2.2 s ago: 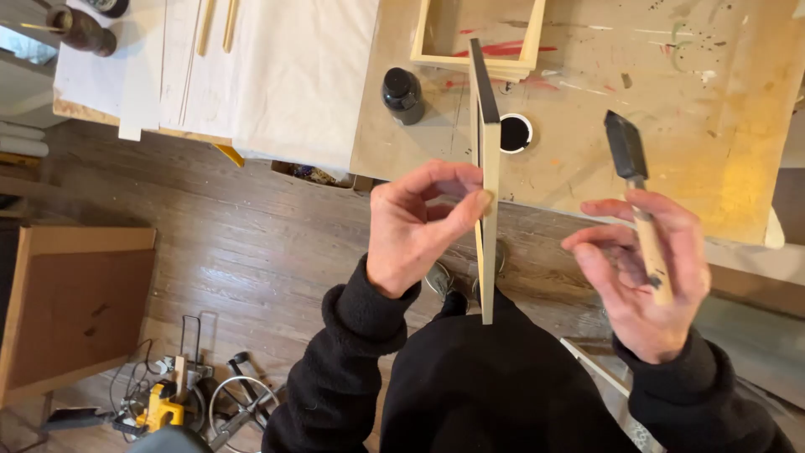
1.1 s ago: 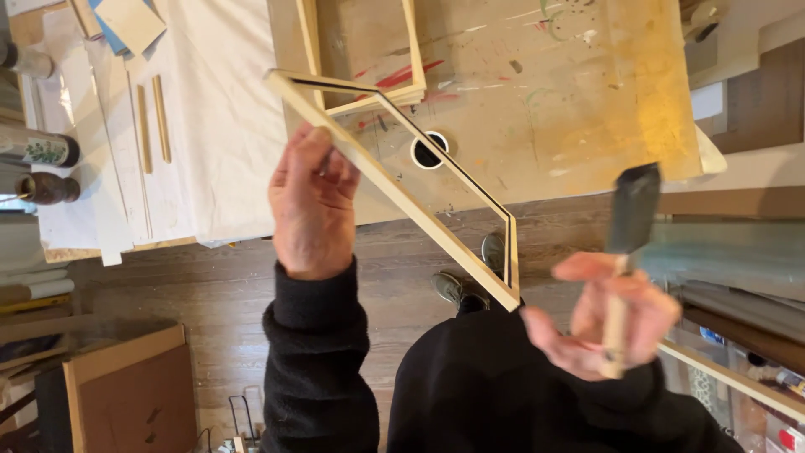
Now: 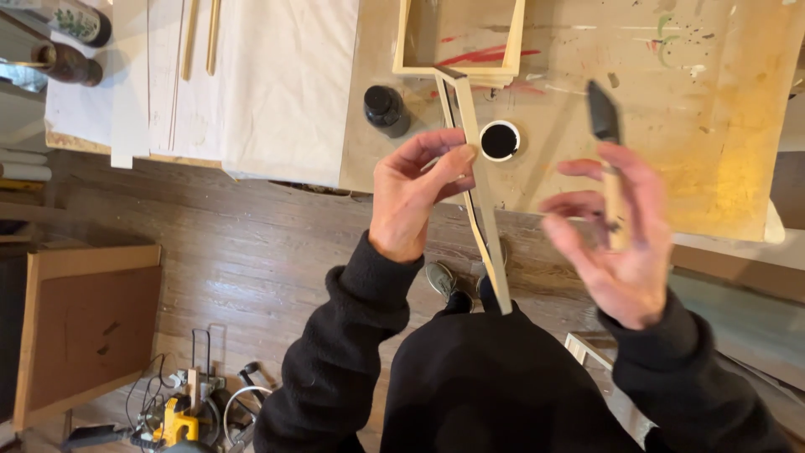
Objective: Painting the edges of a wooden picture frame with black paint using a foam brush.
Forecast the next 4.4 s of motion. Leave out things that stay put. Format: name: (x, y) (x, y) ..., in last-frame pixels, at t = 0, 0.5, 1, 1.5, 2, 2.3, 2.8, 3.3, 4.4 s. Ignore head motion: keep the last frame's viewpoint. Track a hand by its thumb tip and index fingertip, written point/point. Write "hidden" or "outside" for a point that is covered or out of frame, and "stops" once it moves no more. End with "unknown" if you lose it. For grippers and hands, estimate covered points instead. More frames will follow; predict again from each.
wooden picture frame with black painted edges: (473, 189) (480, 183) (489, 192) (477, 202) (478, 204) (484, 202) (489, 207) (483, 216) (470, 228)
foam brush with wooden handle: (610, 164) (570, 151) (600, 156) (597, 151) (531, 155) (531, 164) (536, 162) (532, 164) (566, 177)
left hand: (461, 155)/(464, 138) (472, 166)/(472, 150) (478, 160)/(479, 148) (473, 166)/(475, 154) (477, 172)/(483, 158) (484, 176)/(488, 158) (476, 242)/(477, 227) (488, 261)/(491, 239) (478, 264)/(475, 229)
right hand: (555, 217)/(605, 151) (510, 224)/(563, 133) (555, 208)/(590, 152) (551, 193)/(591, 138) (499, 230)/(529, 137) (499, 233)/(524, 139) (499, 228)/(525, 136) (494, 232)/(521, 139) (535, 215)/(556, 159)

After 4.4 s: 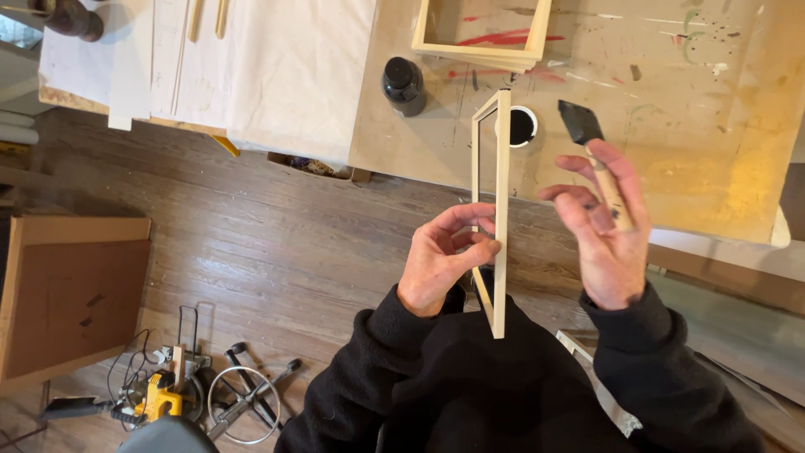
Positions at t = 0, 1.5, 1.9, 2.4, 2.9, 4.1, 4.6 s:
wooden picture frame with black painted edges: (489, 211) (465, 217) (461, 222) (459, 226) (458, 228) stops
foam brush with wooden handle: (597, 164) (597, 179) (543, 187) (520, 173) (523, 123) (512, 118) (517, 63)
left hand: (495, 248)/(494, 213) (467, 233)/(470, 206) (457, 233)/(467, 210) (428, 218)/(469, 216) (417, 216)/(469, 219) (415, 219)/(470, 223) (410, 221)/(469, 224)
right hand: (562, 200)/(588, 145) (598, 171)/(581, 172) (538, 182)/(536, 181) (513, 174)/(512, 175) (513, 132)/(516, 134) (506, 101)/(506, 101) (518, 61)/(522, 68)

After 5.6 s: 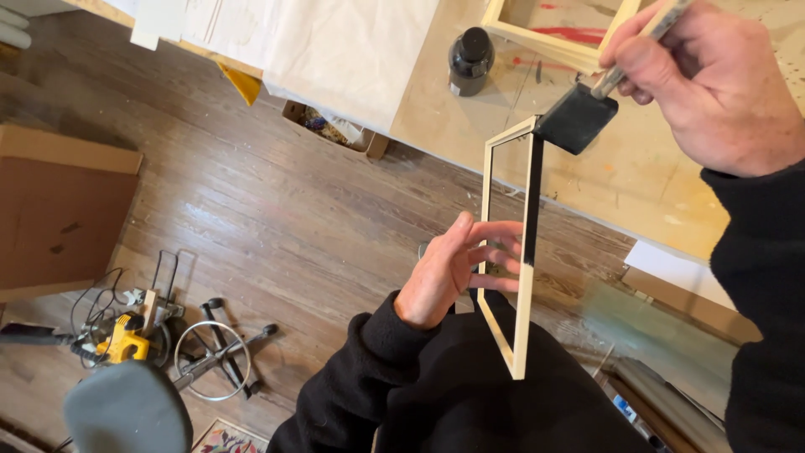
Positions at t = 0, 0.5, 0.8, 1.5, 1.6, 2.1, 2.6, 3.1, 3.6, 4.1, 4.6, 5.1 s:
wooden picture frame with black painted edges: (509, 239) (510, 241) (509, 239) (509, 231) (508, 234) (497, 226) (511, 226) (504, 220) (506, 217) (499, 214) (495, 210) (495, 201)
foam brush with wooden handle: (613, 78) (613, 74) (611, 75) (621, 205) (607, 171) (573, 341) (577, 339) (714, 295) (595, 293) (593, 298) (596, 426) (589, 404)
left hand: (460, 212)/(522, 230) (460, 212)/(519, 229) (459, 211)/(521, 229) (460, 203)/(523, 219) (457, 207)/(521, 222) (445, 197)/(512, 205) (455, 197)/(520, 204) (455, 193)/(519, 200) (452, 193)/(517, 195) (446, 192)/(510, 191) (438, 186)/(507, 181) (432, 187)/(502, 179)
right hand: (629, 34)/(620, 51) (628, 29)/(620, 43) (625, 27)/(616, 43) (589, 228)/(591, 194) (587, 190)/(593, 156) (587, 358)/(559, 325) (578, 362)/(559, 323) (698, 325)/(709, 292) (590, 302)/(583, 276) (589, 307)/(576, 276) (604, 445)/(583, 403) (600, 427)/(571, 388)

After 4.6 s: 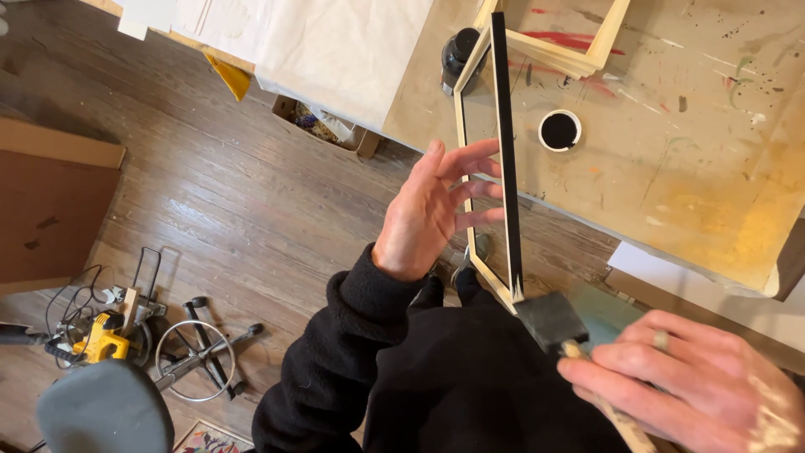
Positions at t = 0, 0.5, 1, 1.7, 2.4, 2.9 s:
wooden picture frame with black painted edges: (488, 170) (488, 160) (480, 163) (473, 165) stops
foam brush with wooden handle: (589, 375) (581, 356) (577, 362) (577, 377) (581, 368) (590, 375)
left hand: (432, 144)/(499, 144) (426, 143)/(494, 141) (422, 140)/(491, 138) (413, 143)/(483, 136) stops
right hand: (596, 395)/(575, 351) (592, 380)/(564, 338) (600, 388)/(566, 355) (591, 403)/(567, 371) (588, 402)/(567, 376) (610, 408)/(594, 380)

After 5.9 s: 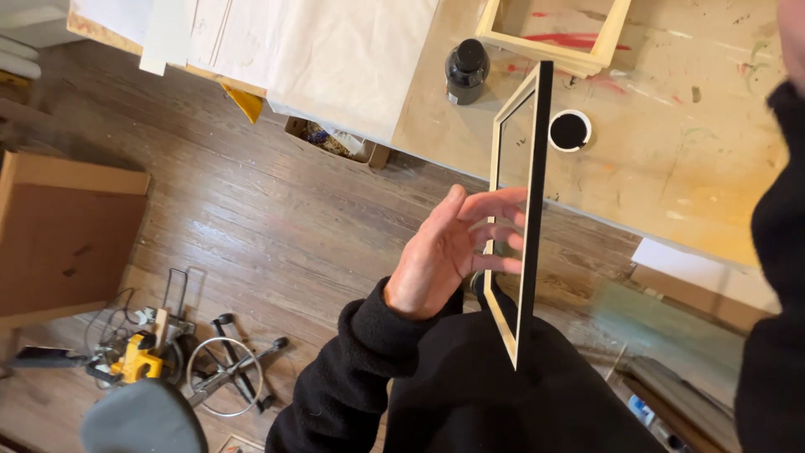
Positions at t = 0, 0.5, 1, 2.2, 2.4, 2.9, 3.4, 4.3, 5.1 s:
wooden picture frame with black painted edges: (516, 211) (497, 210) (519, 222) (707, 195) (704, 192) (734, 219) stops
foam brush with wooden handle: hidden (597, 159) (604, 175) outside outside (716, 168) (626, 157) (640, 171) (657, 195)
left hand: (454, 186)/(525, 194) (437, 172)/(512, 186) (485, 173)/(554, 193) (647, 144)/(666, 160) (635, 147)/(638, 161) (601, 245)/(588, 230) (589, 208)/(552, 153) stops

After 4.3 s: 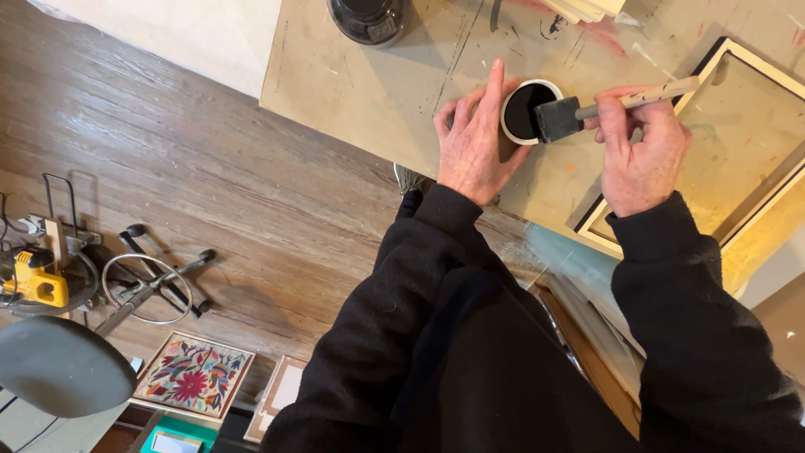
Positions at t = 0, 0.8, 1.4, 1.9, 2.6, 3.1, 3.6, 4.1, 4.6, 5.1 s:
foam brush with wooden handle: (610, 107) (624, 146) outside (796, 286) (784, 280) (784, 281) (785, 282) (775, 284) (774, 281) (782, 276)
left hand: (527, 151)/(493, 65) (528, 151)/(496, 67) (544, 203)/(569, 187) (569, 186)/(589, 166) (564, 186)/(584, 169) stops
right hand: (606, 102)/(609, 104) (625, 137)/(627, 141) outside (794, 282)/(789, 279) (775, 276)/(774, 273) (773, 277)/(774, 274) (774, 278)/(775, 276) (764, 281)/(766, 275) (764, 278)/(767, 273) (774, 271)/(773, 269)

